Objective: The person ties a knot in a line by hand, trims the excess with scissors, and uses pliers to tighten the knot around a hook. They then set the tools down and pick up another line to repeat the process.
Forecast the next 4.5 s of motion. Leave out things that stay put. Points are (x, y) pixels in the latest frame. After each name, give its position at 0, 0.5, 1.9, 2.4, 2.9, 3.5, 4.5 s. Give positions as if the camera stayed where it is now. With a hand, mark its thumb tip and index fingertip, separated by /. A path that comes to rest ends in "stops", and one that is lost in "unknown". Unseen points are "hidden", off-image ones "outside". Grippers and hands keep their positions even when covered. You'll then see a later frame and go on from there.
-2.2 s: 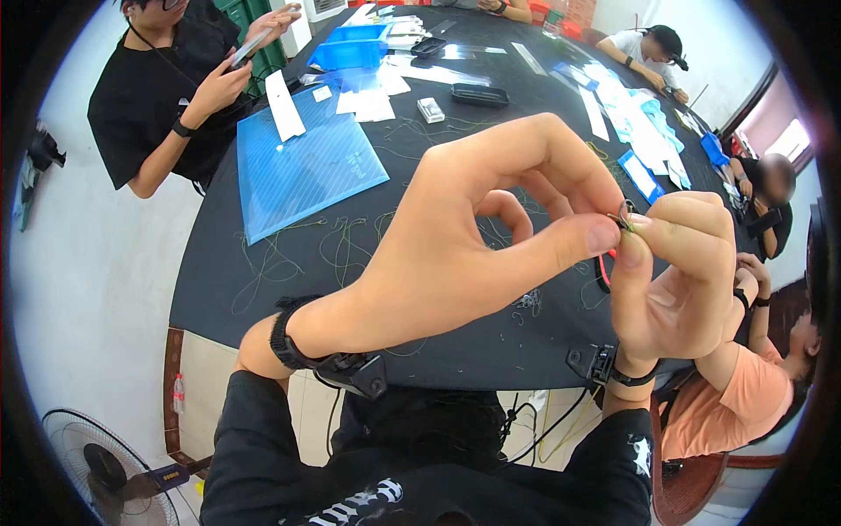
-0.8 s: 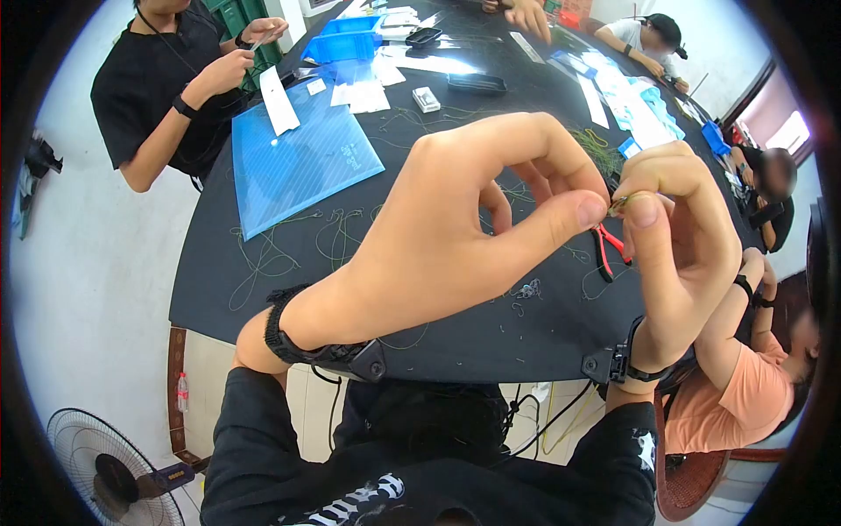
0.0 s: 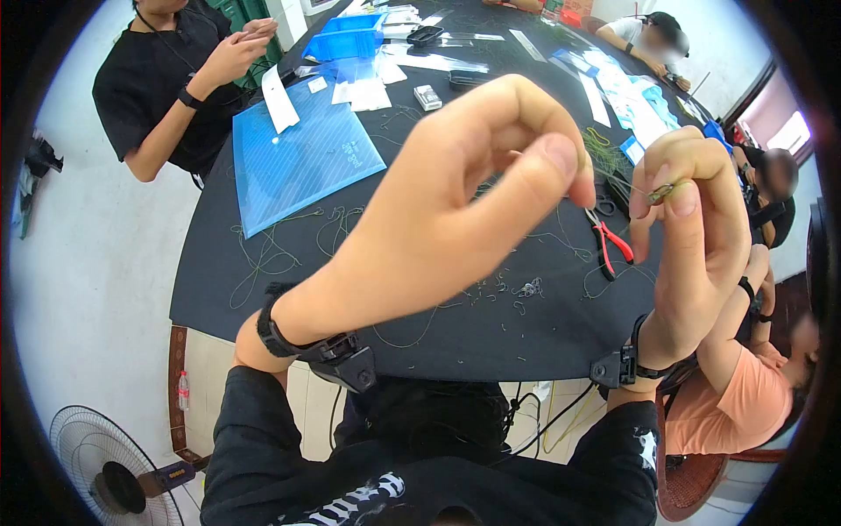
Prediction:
green fishing line with hook: (657, 195) (764, 177) (646, 114) (574, 124) (568, 174) (562, 191) (564, 164)
left hand: (571, 165)/(577, 157) (405, 41)/(477, 27) (494, 62)/(546, 77) (573, 135)/(563, 158) (538, 168)/(539, 172) (533, 187)/(528, 194) (557, 197)/(540, 212)
right hand: (682, 181)/(658, 178) (777, 200)/(762, 163) (643, 118)/(625, 109) (594, 106)/(575, 101) (588, 188)/(584, 166) (590, 193)/(587, 176) (621, 163)/(619, 147)

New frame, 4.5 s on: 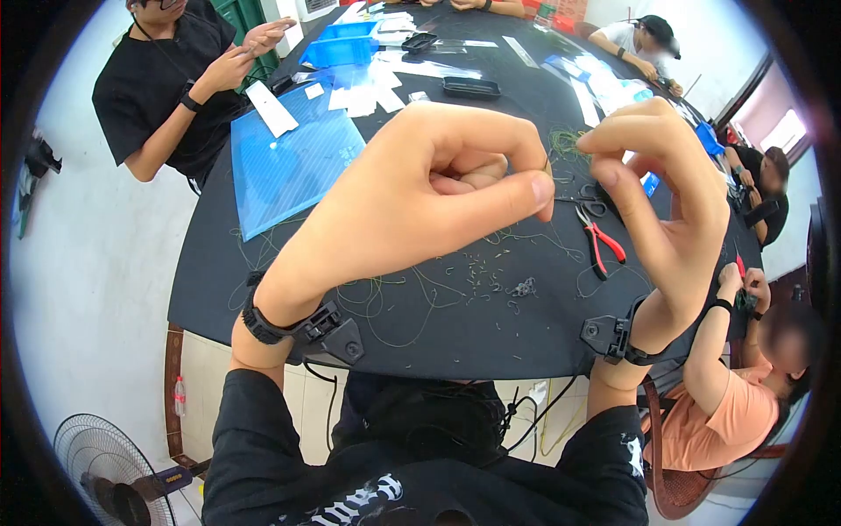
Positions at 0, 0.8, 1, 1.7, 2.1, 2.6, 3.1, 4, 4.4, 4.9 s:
red-handled pliers: (595, 235) (592, 232) (592, 218) (710, 83) (606, 122) (586, 143) (584, 145) (575, 150) (577, 129) (558, 113)
green fishing line with hook: (548, 163) (540, 151) (536, 146) (526, 101) (518, 78) (546, 112) (558, 131) (550, 142) (544, 102) (527, 90)
left hand: (541, 194)/(526, 209) (523, 182)/(504, 198) (522, 172)/(506, 190) (513, 133)/(505, 150) (503, 127)/(500, 125) (513, 156)/(499, 148) (524, 177)/(507, 172) (509, 166)/(510, 175) (502, 113)/(499, 138) (506, 113)/(475, 147)
right hand: (603, 161)/(600, 145) (591, 245)/(609, 232) (594, 233)/(604, 223) (719, 123)/(692, 105) (575, 145)/(612, 136) (554, 168)/(585, 138) (553, 172)/(588, 143) (542, 184)/(586, 146) (542, 163)/(584, 142) (546, 141)/(557, 123)

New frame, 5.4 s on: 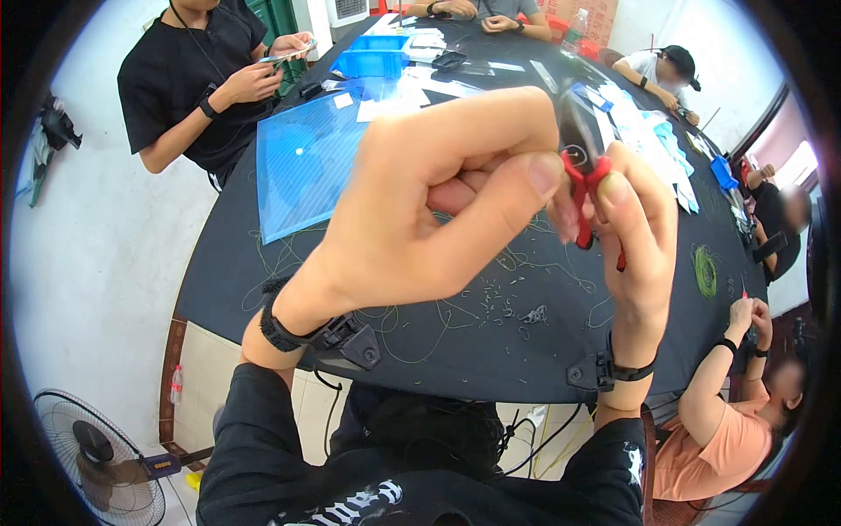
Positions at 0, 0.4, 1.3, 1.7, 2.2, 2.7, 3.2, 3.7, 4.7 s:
red-handled pliers: (586, 168) (658, 161) (621, 208) (628, 195) (703, 140) (619, 184) (608, 267) (618, 292) (618, 292)
green fishing line with hook: (565, 151) (567, 148) (568, 154) (575, 162) (620, 318) (600, 278) (610, 307) (615, 281) (613, 259)
left hand: (560, 190)/(534, 171) (549, 172)/(525, 171) (544, 173)/(526, 189) (557, 190)/(527, 212) (561, 338)/(553, 337) (601, 270)/(557, 302) (598, 306)/(570, 326) (596, 284)/(576, 298) (528, 241)/(566, 245)
right hand: (610, 178)/(576, 208) (660, 173)/(666, 202) (613, 227)/(644, 223) (624, 207)/(644, 215) (710, 136)/(692, 145) (622, 183)/(638, 197) (598, 272)/(606, 258) (612, 229)/(605, 225) (602, 270)/(606, 213)

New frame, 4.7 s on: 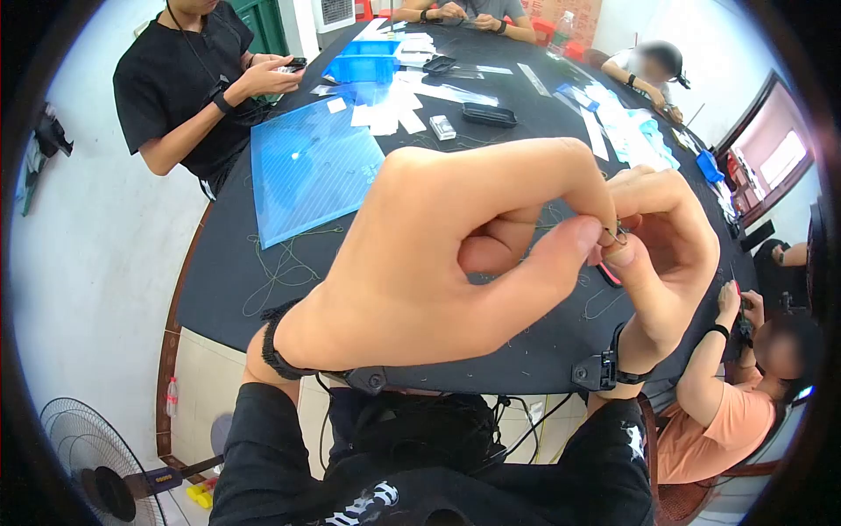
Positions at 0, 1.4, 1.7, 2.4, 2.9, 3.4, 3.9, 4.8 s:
green fishing line with hook: (616, 237) (609, 237) (612, 230) (608, 223) (587, 182) (559, 113) (544, 94) (548, 79)
left hand: (545, 224)/(577, 227) (560, 254)/(583, 210) (554, 250)/(585, 209) (556, 237)/(577, 202) (555, 198)/(554, 165) (484, 107)/(488, 94) (505, 113)/(502, 89) (533, 95)/(510, 62)
right hand: (608, 245)/(606, 200) (630, 213)/(616, 237) (633, 204)/(613, 237) (632, 208)/(623, 201) (621, 182)/(572, 155) (524, 223)/(436, 219) (496, 257)/(422, 232) (522, 240)/(477, 212)

